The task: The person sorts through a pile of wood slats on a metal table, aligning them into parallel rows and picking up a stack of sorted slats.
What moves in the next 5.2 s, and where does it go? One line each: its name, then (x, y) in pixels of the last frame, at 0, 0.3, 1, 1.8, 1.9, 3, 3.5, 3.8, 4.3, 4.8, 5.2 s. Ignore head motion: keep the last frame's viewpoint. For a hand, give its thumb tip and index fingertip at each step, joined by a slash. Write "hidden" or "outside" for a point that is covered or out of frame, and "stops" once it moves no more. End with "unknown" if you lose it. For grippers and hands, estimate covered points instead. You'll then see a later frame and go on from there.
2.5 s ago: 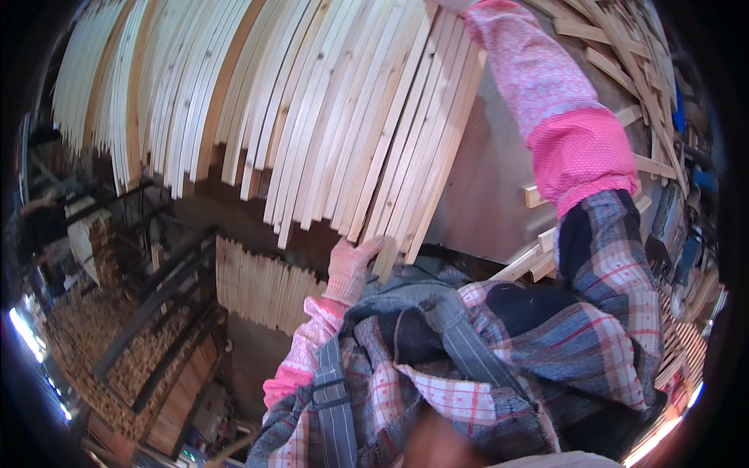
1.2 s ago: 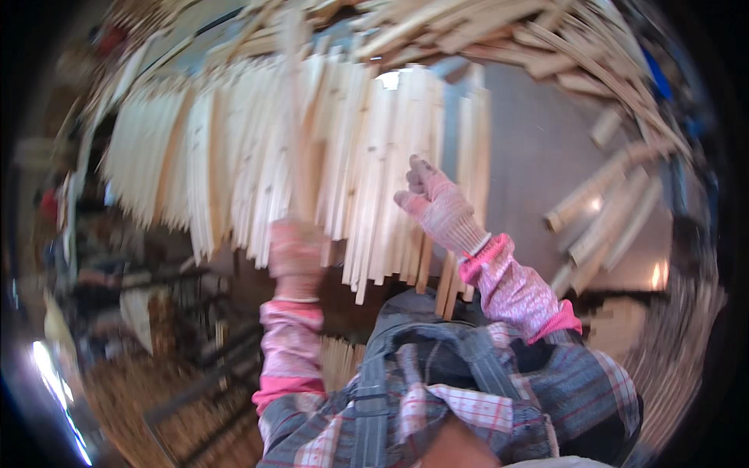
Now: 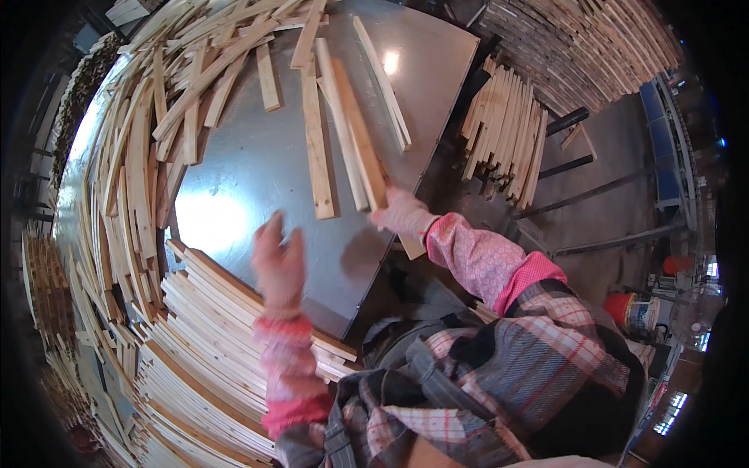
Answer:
thin wood slat: (342, 126) (323, 109) (269, 231) (258, 298) (258, 298) hidden hidden hidden hidden hidden hidden
tan wood slat: (362, 138) (366, 119) (288, 232) (267, 284) (267, 284) hidden hidden hidden hidden hidden hidden
flat wood slat: (386, 193) (386, 193) (368, 168) hidden hidden hidden hidden hidden (420, 246) (420, 246) (415, 256)
narrow pale wood slat: (384, 82) (384, 82) (384, 82) (384, 82) (384, 82) (367, 80) (245, 305) hidden hidden hidden hidden
light wood slat: hidden hidden hidden hidden hidden hidden (161, 367) (196, 432) hidden hidden hidden
left hand: (296, 231)/(281, 213) (353, 172)/(325, 161) (337, 278)/(321, 280) (307, 308)/(281, 304) (307, 305)/(283, 301) (293, 258)/(261, 252) (225, 378)/(220, 380) (229, 440)/(224, 442) (199, 388)/(178, 388) (255, 278)/(224, 266) (264, 265)/(233, 253)
right hand: (374, 219)/(389, 202) (386, 210)/(385, 205) (397, 232)/(406, 189) (310, 178)/(327, 148) (311, 175)/(328, 145) (383, 154)/(381, 149) (280, 373)/(258, 355) (308, 357)/(294, 337) (459, 326)/(462, 319) (438, 267)/(439, 267) (424, 255)/(426, 250)

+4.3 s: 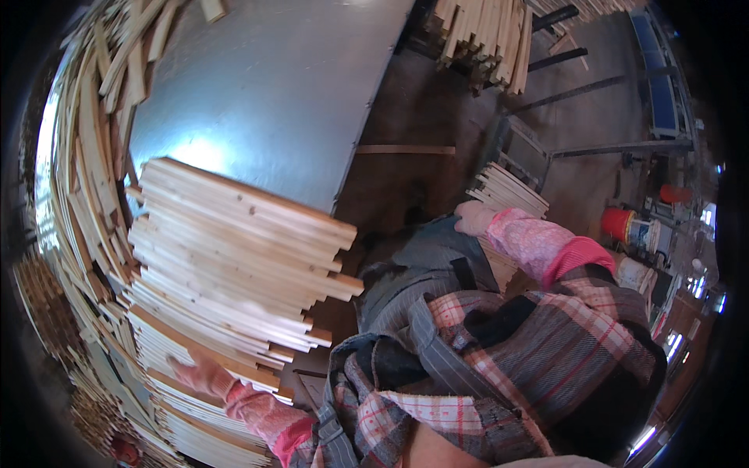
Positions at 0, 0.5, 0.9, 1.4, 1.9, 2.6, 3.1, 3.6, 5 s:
flat wood slat: (405, 150) (405, 150) (402, 162) (412, 153) (443, 128) (247, 181) hidden hidden hidden
planed wood slat: hidden hidden hidden hidden hidden (141, 95) (157, 105) (221, 168) hidden
slim wood slat: hidden hidden hidden hidden hidden (199, 11) (199, 11) outside (199, 163)
pair of wood slats: hidden hidden hidden hidden hidden hidden hidden (117, 115) (129, 71)
left hand: (188, 345)/(169, 352) (216, 201)/(183, 198) (218, 179)/(186, 177) (214, 191)/(182, 195) (215, 205)/(188, 205) (225, 169)/(196, 174) (230, 183)/(204, 186) (227, 169)/(193, 173) (224, 166)/(192, 176)
right hand: (458, 227)/(460, 219) (427, 169)/(429, 169) (412, 160)/(413, 156) (423, 160)/(416, 158) (453, 150)/(436, 151) (246, 171)/(246, 160) (223, 131)/(221, 115) (213, 36)/(228, 13) (141, 51)/(142, 50)

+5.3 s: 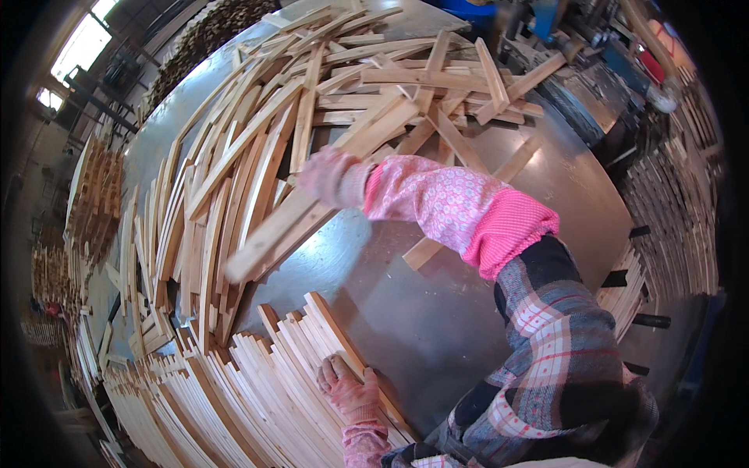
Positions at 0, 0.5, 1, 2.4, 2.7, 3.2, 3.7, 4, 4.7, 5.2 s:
stack of aligned wood slats: (298, 392) (298, 392) (298, 392) (298, 392) (298, 392) (298, 392) (298, 392) (298, 392) (298, 392) (350, 400)
pair of wood slats: (316, 193) (403, 357) (366, 354) (366, 354) hidden hidden hidden hidden hidden hidden
rough-edged wood slat: hidden (486, 210) (486, 210) (419, 269) (331, 335) (225, 406) (206, 454) (204, 453) hidden hidden
smooth wood slat: hidden hidden hidden (451, 317) (429, 300) (386, 349) (400, 355) (400, 355) hidden hidden
long pale wood slat: hidden hidden hidden (421, 211) (421, 211) (421, 211) (421, 211) (421, 211) (416, 320) (406, 340)
left hand: (368, 372)/(336, 358) (364, 363)/(337, 350) (368, 341)/(336, 324) (410, 370)/(382, 342) (377, 410)/(343, 395) (290, 441)/(264, 435) (238, 462)/(226, 456) (234, 466)/(222, 463) outside (347, 459)/(355, 448)
right hand: (328, 190)/(321, 181) (388, 371)/(392, 347) (383, 330)/(389, 309) (481, 308)/(467, 273) (476, 331)/(469, 291) (409, 365)/(412, 353) (413, 354)/(428, 340) (420, 358)/(437, 336) (447, 385)/(441, 357) (411, 371)/(416, 351)

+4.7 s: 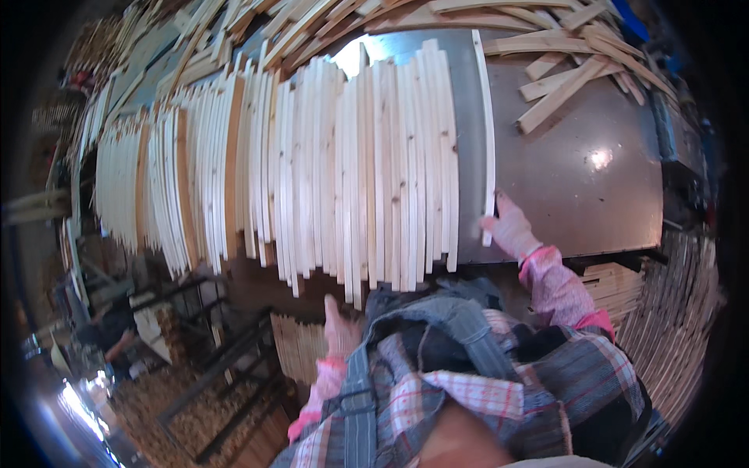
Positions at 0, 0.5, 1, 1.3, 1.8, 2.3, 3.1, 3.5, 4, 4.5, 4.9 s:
stack of aligned wood slats: (374, 170) (384, 176) (370, 173) (382, 165) (398, 161) (425, 239) (432, 258) (425, 207) (449, 167) (451, 207) (457, 213)
long pale wood slat: (488, 135) (463, 155) (470, 146) hidden hidden hidden hidden hidden hidden hidden hidden
left hand: (333, 295)/(340, 293) (325, 260)/(336, 258) (295, 267)/(305, 260) (316, 271)/(328, 265) (331, 183)/(322, 178) (351, 263)/(344, 248) (353, 270)/(355, 265) (257, 238)/(263, 208) (331, 256)/(328, 235) (353, 204)/(361, 171) (362, 216)/(355, 197)
right hand: (483, 215)/(488, 186) (459, 178)/(468, 170) (455, 156)/(473, 151) (460, 150)/(479, 141) (465, 119)/(489, 119) (488, 220)/(508, 219) (482, 265)/(483, 256) (571, 248)/(571, 205) (536, 229)/(549, 188) (530, 178)/(538, 159) (543, 206)/(548, 194)

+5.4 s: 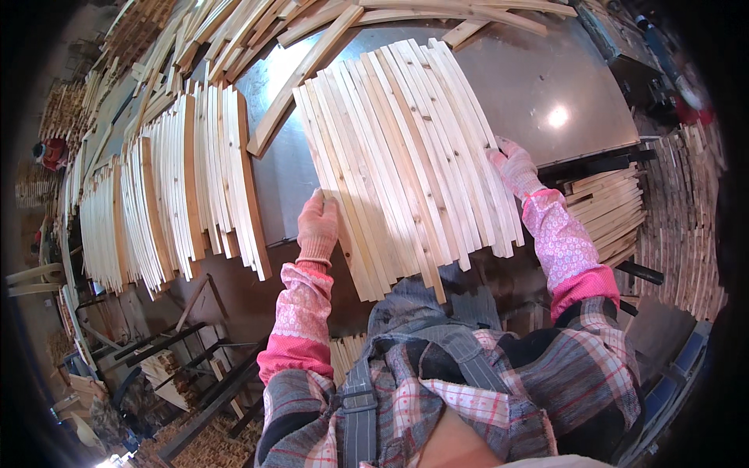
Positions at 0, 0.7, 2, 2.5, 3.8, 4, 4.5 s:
pale wood slat: hidden (354, 170) (261, 86) (193, 174) hidden hidden hidden
left hand: (330, 199)/(325, 190) (342, 67)/(332, 65) unknown
right hand: (487, 152)/(490, 140) (458, 318)/(461, 312) (405, 200)/(419, 150) (462, 66)/(470, 24) (497, 246)/(485, 241) (492, 255)/(480, 248) (469, 239)/(470, 222)

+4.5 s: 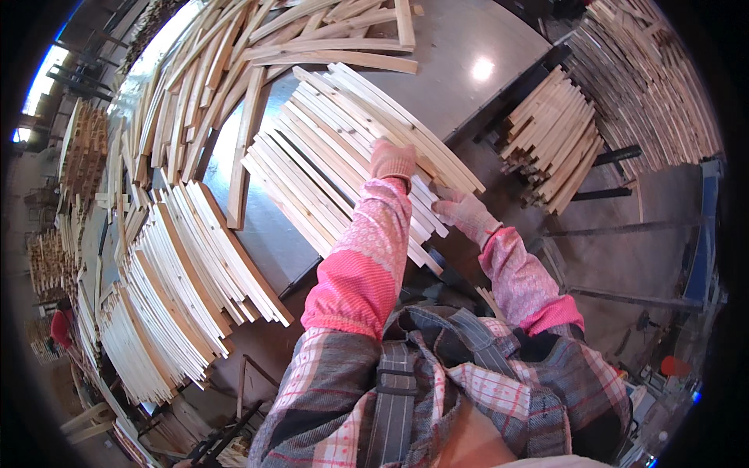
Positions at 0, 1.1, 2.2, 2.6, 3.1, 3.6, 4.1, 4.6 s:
stack of aligned wood slats: (345, 164) (350, 177) (374, 197) (375, 202) (245, 282) (282, 344) (331, 350) (366, 336)
tan wood slat: (398, 135) (175, 301) hidden hidden hidden hidden hidden hidden
left hand: (405, 147)/(387, 152) (197, 324)/(191, 323) (345, 253)/(318, 248) (359, 258)/(322, 254) (320, 367)/(296, 385) (346, 374)/(351, 395) (377, 353)/(389, 368) (403, 338)/(405, 331)
right hand: (432, 207)/(428, 194) (415, 151)/(432, 125) (420, 162)/(428, 136) (419, 156)/(413, 146) (231, 210)/(219, 198) (230, 323)/(224, 321) (289, 362)/(281, 357) (339, 330)/(323, 325)

